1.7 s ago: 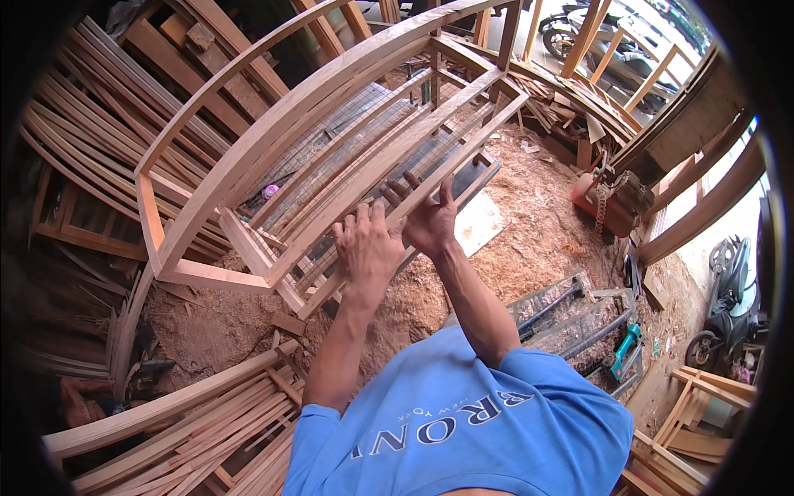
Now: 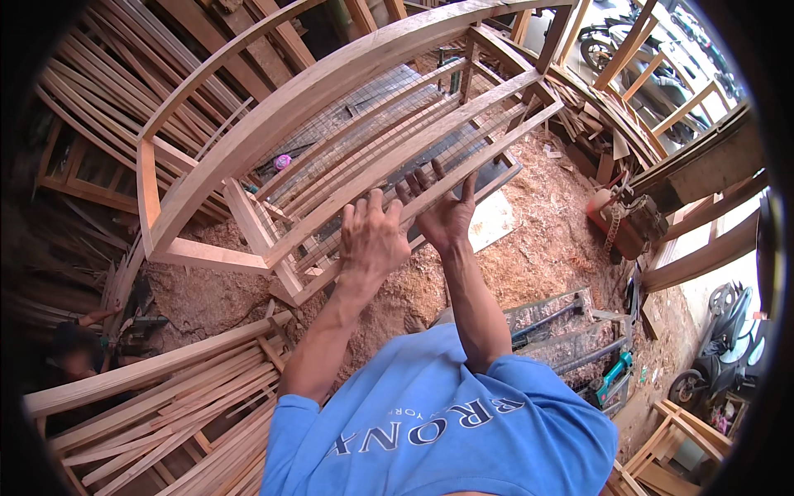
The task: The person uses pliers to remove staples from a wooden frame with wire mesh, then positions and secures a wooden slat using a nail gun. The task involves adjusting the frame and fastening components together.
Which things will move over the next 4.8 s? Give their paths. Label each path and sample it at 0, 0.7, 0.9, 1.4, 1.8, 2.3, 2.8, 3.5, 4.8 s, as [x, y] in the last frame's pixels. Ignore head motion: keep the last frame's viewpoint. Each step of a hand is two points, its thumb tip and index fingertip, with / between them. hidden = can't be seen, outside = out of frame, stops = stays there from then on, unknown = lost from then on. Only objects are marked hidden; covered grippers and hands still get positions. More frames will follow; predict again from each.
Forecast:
thin wooden slat: [422, 174] [416, 173] [414, 173] [413, 177] [408, 181] [407, 182] [414, 178] [426, 166] [419, 174]
left hand: [392, 224]/[392, 207] [391, 224]/[391, 203] [394, 222]/[389, 207] [391, 227]/[388, 211] [389, 230]/[394, 207] [391, 229]/[395, 206] [398, 225]/[395, 207] [434, 199]/[421, 172] [429, 207]/[405, 182]
right hand: [481, 170]/[427, 158] [500, 160]/[438, 146] [496, 160]/[441, 153] [497, 163]/[443, 158] [491, 161]/[442, 159] [490, 156]/[444, 162] [487, 157]/[444, 165] [485, 158]/[436, 160] [509, 152]/[448, 136]

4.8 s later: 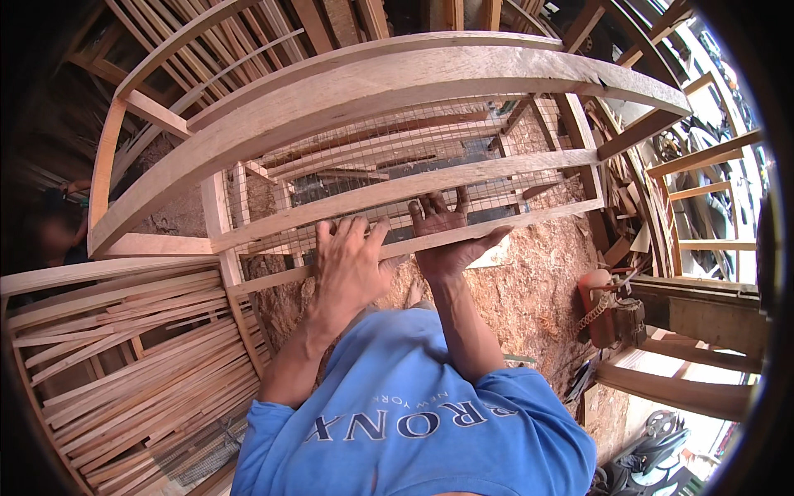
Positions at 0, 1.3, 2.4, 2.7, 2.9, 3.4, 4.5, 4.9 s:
thin wooden slat: [403, 213] [370, 218] [372, 217] [377, 219] [380, 217] [380, 216] [384, 215] [388, 215]
left hand: [396, 255]/[383, 217] [318, 267]/[311, 233] [308, 264]/[315, 231] [308, 264]/[315, 233] [310, 263]/[314, 233] [324, 262]/[313, 233] [318, 264]/[325, 226] [334, 262]/[334, 226]
right hand: [514, 233]/[459, 181] [445, 241]/[387, 195] [443, 241]/[391, 202] [431, 251]/[398, 224] [419, 243]/[384, 214] [426, 254]/[368, 199] [433, 244]/[372, 200] [433, 244]/[370, 201]

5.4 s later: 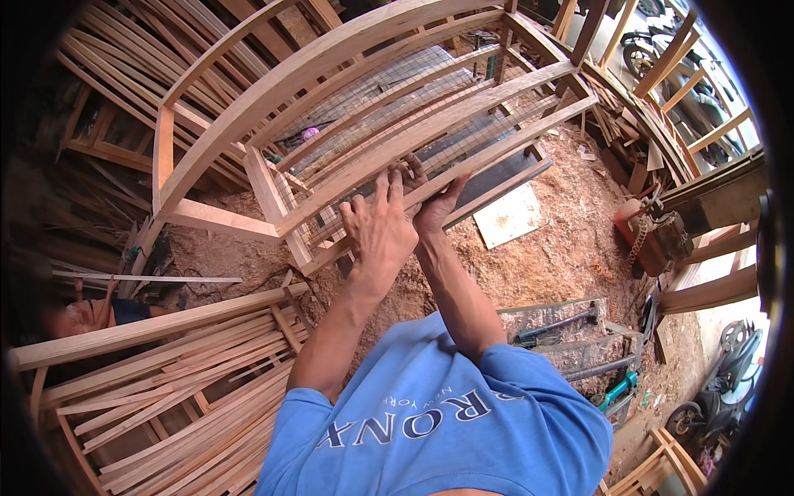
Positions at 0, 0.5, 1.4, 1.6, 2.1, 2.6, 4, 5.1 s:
teal pneumatic nail gun: [620, 391] [620, 391] [620, 391] [620, 391] [612, 396] [613, 402] [486, 253] [484, 242]
thin wooden slat: [429, 162] [428, 166] [460, 137] [470, 138] [469, 141] [468, 145] [434, 160] [409, 176]
left hand: [410, 208]/[391, 172] [416, 204]/[392, 173] [398, 199]/[383, 166] [386, 201]/[372, 170] [382, 204]/[370, 170] [376, 159]/[378, 153] [382, 203]/[379, 190] [386, 235]/[366, 208]
right hand: [475, 179]/[406, 159] [473, 176]/[406, 157] [474, 259]/[470, 253] [518, 273]/[516, 271] [615, 398]/[615, 386] [615, 409]/[611, 408] [470, 273]/[471, 275] [484, 267]/[484, 258]

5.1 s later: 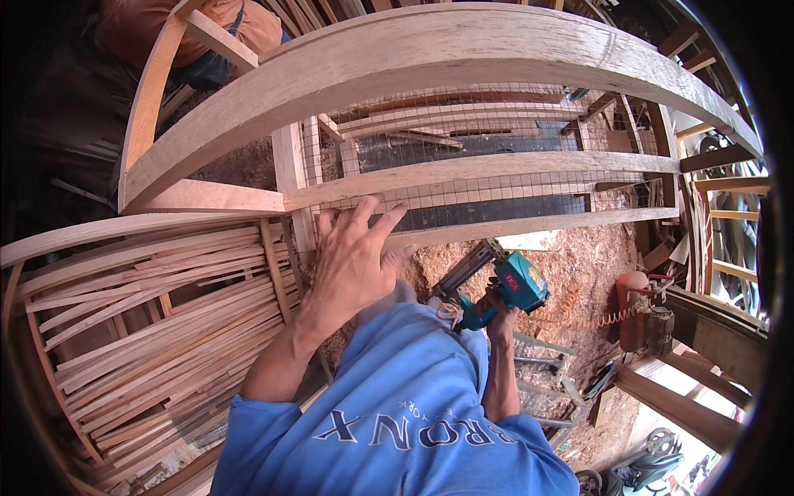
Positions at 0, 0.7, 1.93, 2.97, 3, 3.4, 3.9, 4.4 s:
teal pneumatic nail gun: [502, 283] [505, 277] [446, 248] [403, 229] [400, 226] [375, 236] [362, 239] [364, 235]
thin wooden slat: [465, 195] [466, 195] hidden [421, 19] outside [472, 16] [513, 42] [518, 38]
left hand: [412, 249]/[402, 206] [420, 244]/[399, 210] [395, 257]/[360, 216] [327, 222]/[309, 180] [328, 225]/[311, 183] [339, 238]/[323, 191] [351, 243]/[322, 190] [356, 243]/[323, 189]
right hand: [487, 291]/[492, 281] [490, 284]/[492, 278] [442, 267]/[427, 260] [440, 251]/[423, 243] [440, 253]/[421, 243] [433, 260]/[416, 252] stops

